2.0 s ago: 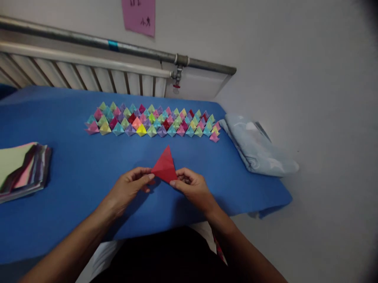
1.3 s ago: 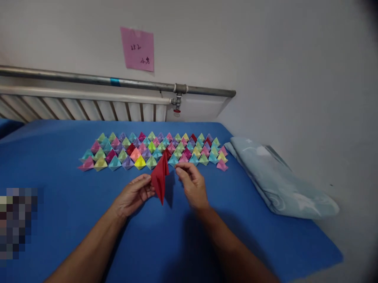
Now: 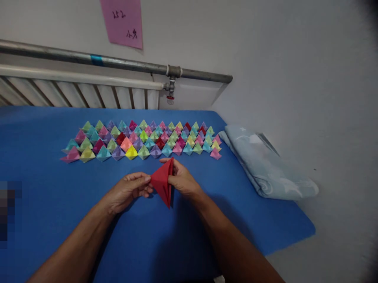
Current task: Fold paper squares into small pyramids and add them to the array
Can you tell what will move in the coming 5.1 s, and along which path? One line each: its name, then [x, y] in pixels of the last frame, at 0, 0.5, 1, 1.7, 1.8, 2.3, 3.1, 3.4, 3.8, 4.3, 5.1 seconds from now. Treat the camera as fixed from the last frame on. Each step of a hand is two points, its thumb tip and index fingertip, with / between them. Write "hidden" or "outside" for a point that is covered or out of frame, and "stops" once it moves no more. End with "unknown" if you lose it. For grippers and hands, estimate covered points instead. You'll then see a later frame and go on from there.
red folded origami paper: [164, 182] [159, 186] [153, 192] [152, 190] [151, 190] [150, 184] [145, 185] [153, 197] [162, 226] [160, 232] [160, 233]
left hand: [153, 178]/[152, 181] [152, 173]/[156, 183] [151, 175]/[152, 181] [149, 175]/[147, 180] [149, 175]/[147, 181] [151, 176]/[146, 181] [141, 169]/[141, 177] [150, 182]/[150, 184] [153, 242]/[162, 236] [151, 250]/[159, 239] [150, 241]/[155, 234]
right hand: [160, 178]/[160, 162] [157, 178]/[155, 177] [156, 185]/[145, 180] [157, 175]/[157, 172] [151, 182]/[154, 178] [151, 186]/[155, 174] [149, 195]/[148, 183] [152, 213]/[159, 180] [159, 247]/[162, 206] [175, 230]/[162, 226] [170, 238]/[163, 230]

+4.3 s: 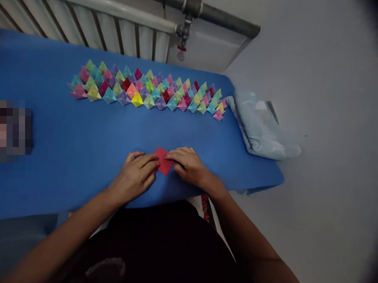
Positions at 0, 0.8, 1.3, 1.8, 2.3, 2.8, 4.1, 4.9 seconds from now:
left hand: [154, 169]/[161, 165] [154, 163]/[158, 162] [156, 169]/[159, 163] [153, 159]/[152, 160] [153, 158]/[150, 160] [154, 158]/[160, 152] [157, 165]/[156, 164] [159, 166]/[158, 166]
right hand: [174, 163]/[164, 159] [170, 165]/[165, 160] [172, 157]/[167, 159] [171, 155]/[172, 158] [170, 153]/[172, 157] [171, 153]/[173, 155] [176, 153]/[178, 152] [176, 153]/[178, 152]

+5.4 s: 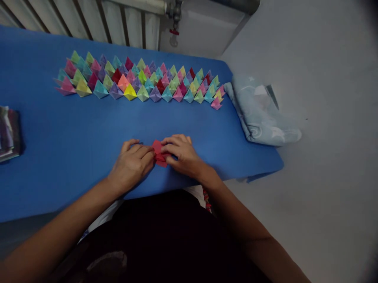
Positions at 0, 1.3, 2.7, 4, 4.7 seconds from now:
left hand: [155, 156]/[157, 156] [150, 152]/[147, 155] [148, 164]/[158, 158] [158, 151]/[152, 150] [157, 149]/[152, 152]
right hand: [167, 155]/[160, 155] [161, 148]/[162, 153] [158, 148]/[154, 141] [182, 152]/[179, 144] [161, 152]/[156, 148]

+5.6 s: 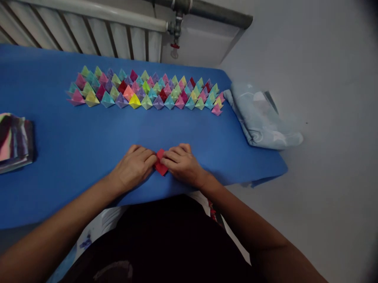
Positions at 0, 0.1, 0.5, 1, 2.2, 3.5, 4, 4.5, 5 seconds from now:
left hand: [155, 162]/[155, 162] [155, 165]/[157, 163] [154, 167]/[157, 166] [155, 160]/[152, 163] [156, 155]/[152, 158] [153, 170]/[164, 163] [145, 173]/[156, 164] [155, 167]/[162, 163] unknown
right hand: [165, 161]/[161, 163] [167, 166]/[161, 165] [171, 167]/[167, 166] [172, 161]/[172, 165] [174, 160]/[174, 164] [171, 165]/[160, 158] [171, 161]/[161, 152] [169, 161]/[160, 153] [187, 155]/[175, 147]

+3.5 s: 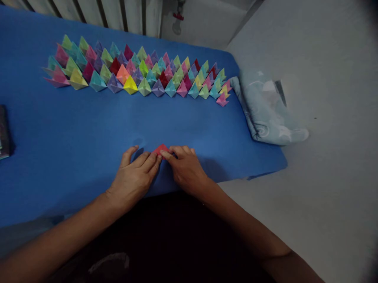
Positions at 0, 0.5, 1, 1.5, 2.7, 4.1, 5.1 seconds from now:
red folded origami paper: [161, 150] [158, 153] [162, 151] hidden [145, 104] [150, 110] [150, 112]
left hand: [152, 166]/[164, 158] [143, 169]/[156, 158] [155, 163]/[162, 158] unknown
right hand: [171, 160]/[159, 151] [172, 156]/[160, 145] [170, 156]/[160, 146] [189, 150]/[176, 141] [161, 100]/[158, 102] [154, 99]/[151, 102] [155, 101]/[147, 105]

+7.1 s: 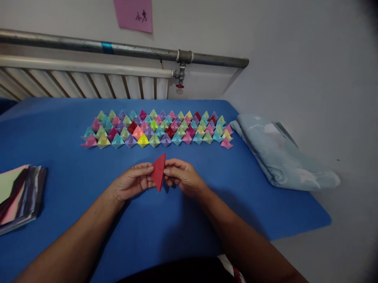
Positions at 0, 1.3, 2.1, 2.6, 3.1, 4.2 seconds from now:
red folded origami paper: [159, 172] [161, 178] [156, 183] [157, 181] [167, 163] [153, 175]
left hand: [155, 168]/[158, 168] [160, 164]/[161, 173] [160, 172]/[157, 171] [162, 173]/[158, 167] [156, 167]/[154, 168] [154, 163]/[151, 171]
right hand: [164, 171]/[161, 166] [166, 174]/[158, 173] [165, 176]/[157, 174] [158, 177]/[165, 182] [168, 164]/[172, 172] [152, 180]/[157, 186]

